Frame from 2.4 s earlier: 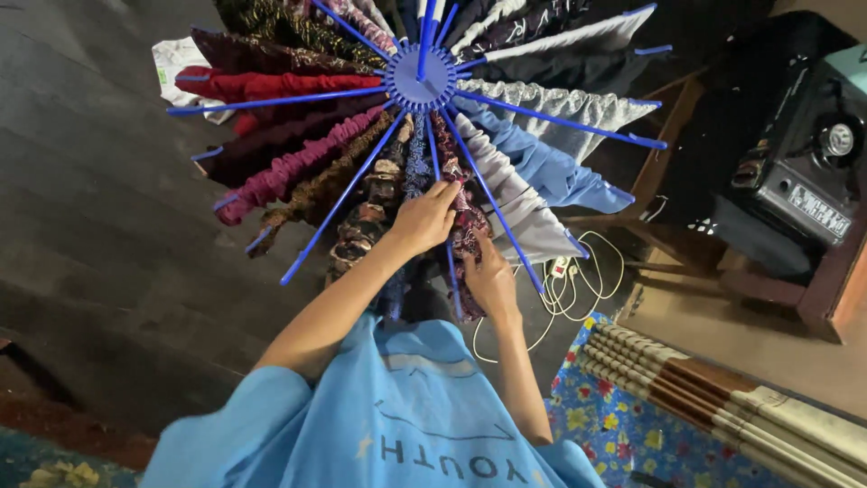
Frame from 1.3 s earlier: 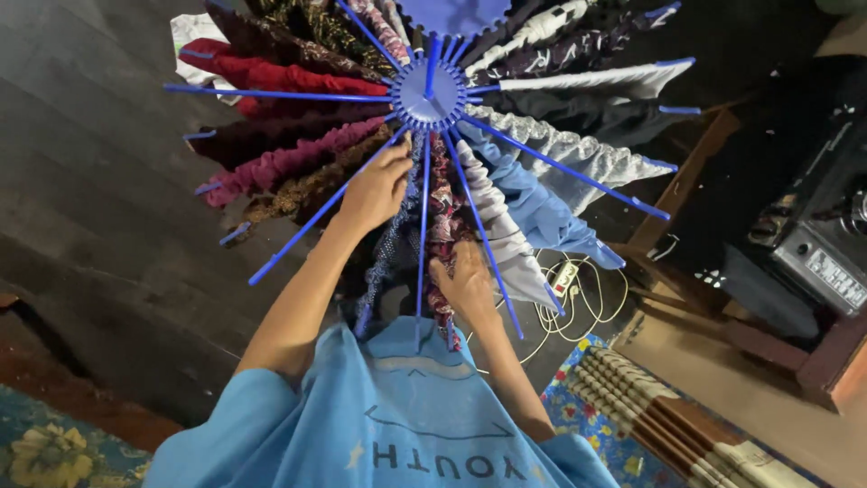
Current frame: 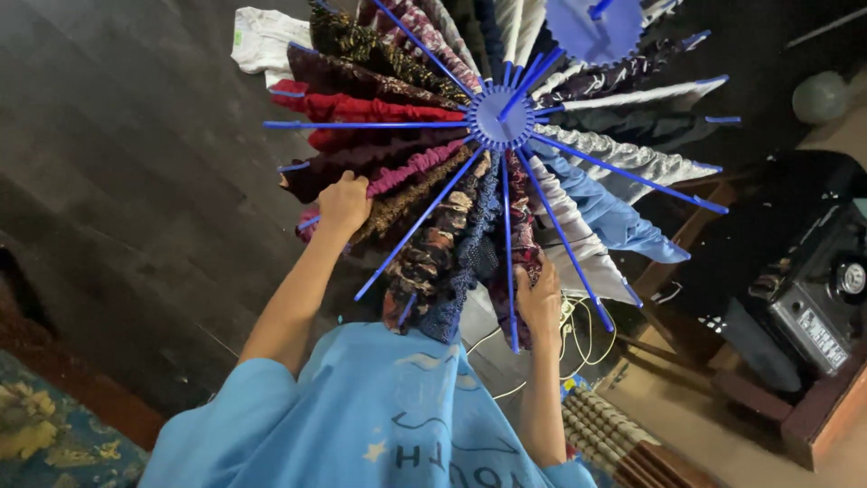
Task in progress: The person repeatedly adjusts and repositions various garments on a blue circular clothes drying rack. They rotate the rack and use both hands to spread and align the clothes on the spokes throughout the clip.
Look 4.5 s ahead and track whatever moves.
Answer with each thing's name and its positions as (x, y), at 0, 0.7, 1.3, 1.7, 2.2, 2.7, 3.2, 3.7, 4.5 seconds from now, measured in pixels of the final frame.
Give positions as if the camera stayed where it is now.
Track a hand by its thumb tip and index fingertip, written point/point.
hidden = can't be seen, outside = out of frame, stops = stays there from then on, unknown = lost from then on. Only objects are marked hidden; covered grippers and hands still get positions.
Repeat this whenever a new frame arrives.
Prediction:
blue circular drying rack: (500, 117) (499, 112) (504, 117) (505, 121) (508, 130) (488, 87) (498, 82) (509, 90) (498, 88)
maroon patterned garment: (523, 237) (527, 233) (584, 210) stops
magenta garment: (390, 179) (377, 180) (382, 184) (388, 187) (353, 179) (380, 218) (389, 184) stops
red garment: (368, 114) (368, 114) (368, 114) (368, 114) (368, 114) (368, 114) (374, 149) (379, 149) (374, 163)
left hand: (370, 199)/(364, 188) (316, 227)/(304, 208) (323, 221)/(316, 207) (342, 223)/(338, 212) (335, 208)/(341, 192) (353, 244)/(358, 232) (344, 180)/(343, 173) (349, 170)/(347, 159) (304, 153)/(302, 144)
right hand: (516, 269)/(539, 254) (499, 309)/(534, 276) (506, 343)/(540, 321) (470, 317)/(490, 301) (386, 199)/(405, 177) (416, 182)/(428, 167) (415, 156)/(417, 150) (403, 146)/(409, 140) (370, 135)/(377, 133)

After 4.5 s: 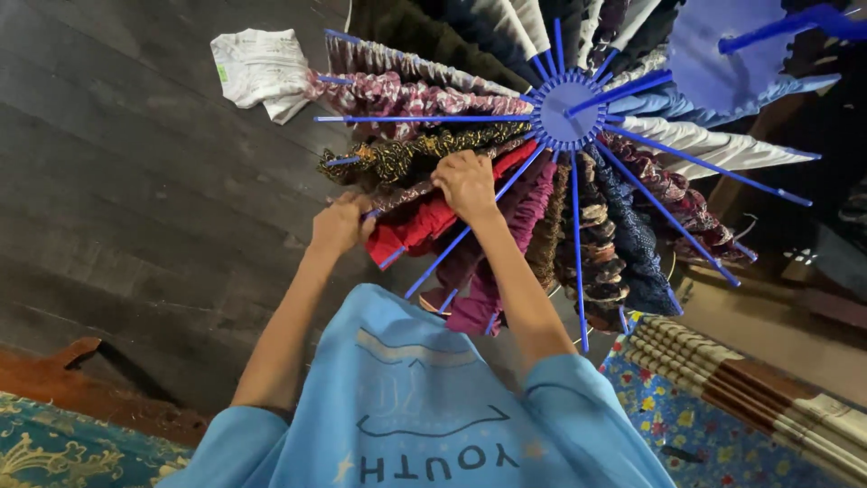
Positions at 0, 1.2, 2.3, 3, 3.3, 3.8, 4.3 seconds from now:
magenta garment: (512, 244) (533, 251) (560, 285) (579, 283) (590, 293) (575, 297) (552, 289)
left hand: (374, 221)/(368, 210) (507, 225)/(521, 205) (524, 210)/(537, 198) (519, 218)/(532, 213) (524, 210)/(538, 205) (506, 243)/(520, 241) (498, 246)/(517, 244)
right hand: (431, 181)/(437, 177) (520, 292)/(551, 273) (520, 293)/(536, 269) (523, 295)/(537, 272) (522, 295)/(536, 272) (524, 295)/(537, 270) (529, 300)/(543, 275)

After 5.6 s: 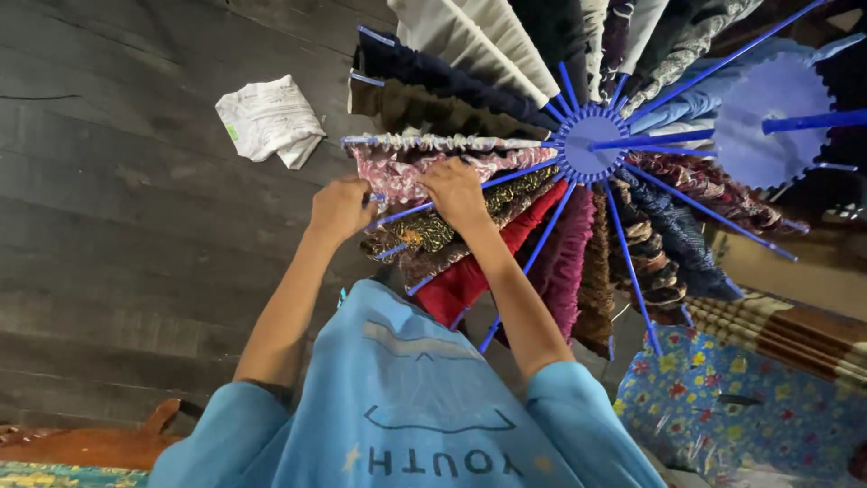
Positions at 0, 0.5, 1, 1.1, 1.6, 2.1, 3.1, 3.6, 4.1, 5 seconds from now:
pink and white floral garment: (413, 176) (410, 196) (421, 208) (421, 208) (432, 218) (464, 203) stops
grey and white patterned garment: (447, 141) (447, 141) (447, 141) (447, 141) (447, 141) (444, 191) (435, 194) (442, 192) (464, 176) (462, 169)
left hand: (376, 206)/(367, 197) (373, 228)/(367, 218) (378, 244)/(373, 234) (381, 245)/(377, 235) (388, 258)/(380, 246) (374, 226)/(375, 217) (375, 235)/(373, 225) (412, 216)/(403, 211) (439, 197)/(437, 192) (509, 154)/(510, 150)
right hand: (423, 189)/(420, 182) (426, 198)/(429, 194) (430, 213)/(432, 208) (439, 211)/(444, 206) (450, 212)/(455, 211) (469, 179)/(468, 181) (433, 203)/(433, 200) (458, 193)/(455, 190) (482, 248)/(476, 239) (507, 260)/(504, 253)

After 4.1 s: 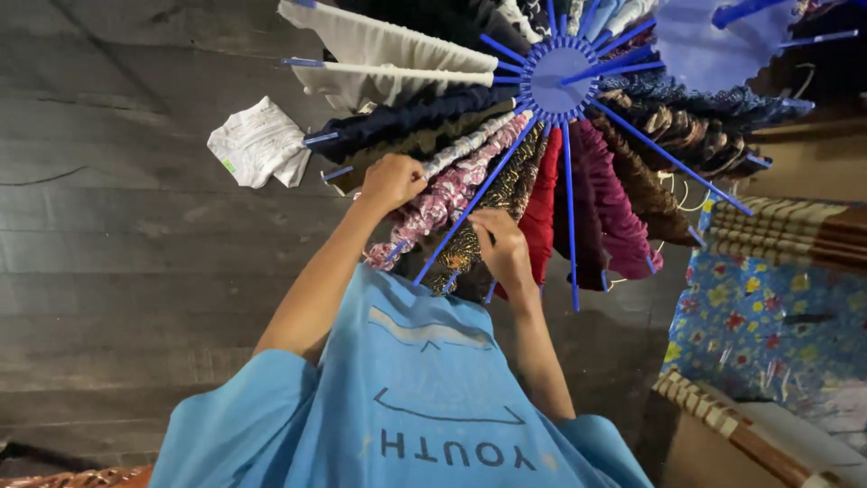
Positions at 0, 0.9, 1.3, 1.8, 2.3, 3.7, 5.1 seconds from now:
blue circular drying rack: (559, 79) (556, 75) (553, 79) (557, 77) (561, 78) (571, 68) (562, 59)
plain white garment: (390, 38) (390, 38) (390, 38) (390, 38) (390, 38) (407, 23) (391, 13)
left hand: (427, 183)/(424, 179) (487, 123)/(487, 119) (385, 186)/(383, 186) (383, 200)/(380, 200) (405, 137)/(398, 127) (386, 12)/outside (420, 56)/(419, 34)
right hand: (474, 226)/(466, 219) (502, 232)/(497, 226) (504, 231)/(497, 225) (499, 231)/(493, 227) (483, 226)/(478, 218) (465, 236)/(461, 224) (489, 231)/(485, 224)

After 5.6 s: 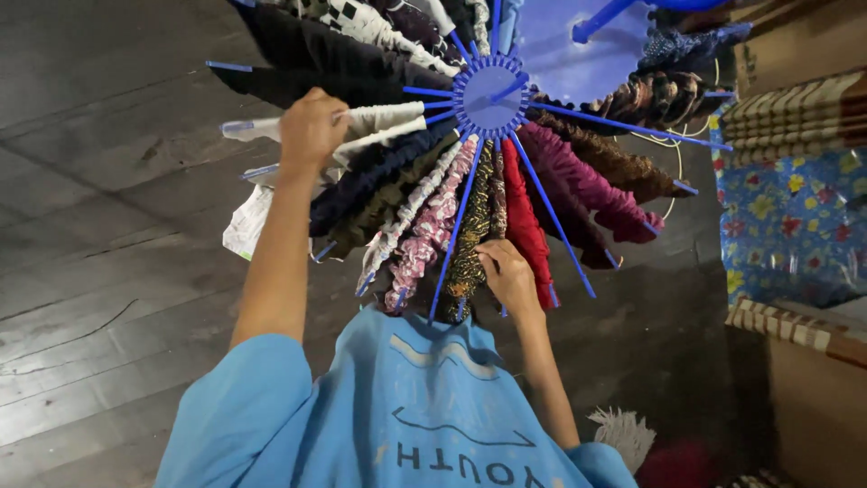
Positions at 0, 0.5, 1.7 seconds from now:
plain white garment: (332, 122) (327, 126) (320, 100)
left hand: (349, 118)/(345, 111) (367, 111)/(370, 113) (434, 165)/(447, 155)
right hand: (478, 255)/(473, 248) (479, 260)/(479, 241) (457, 275)/(466, 250)

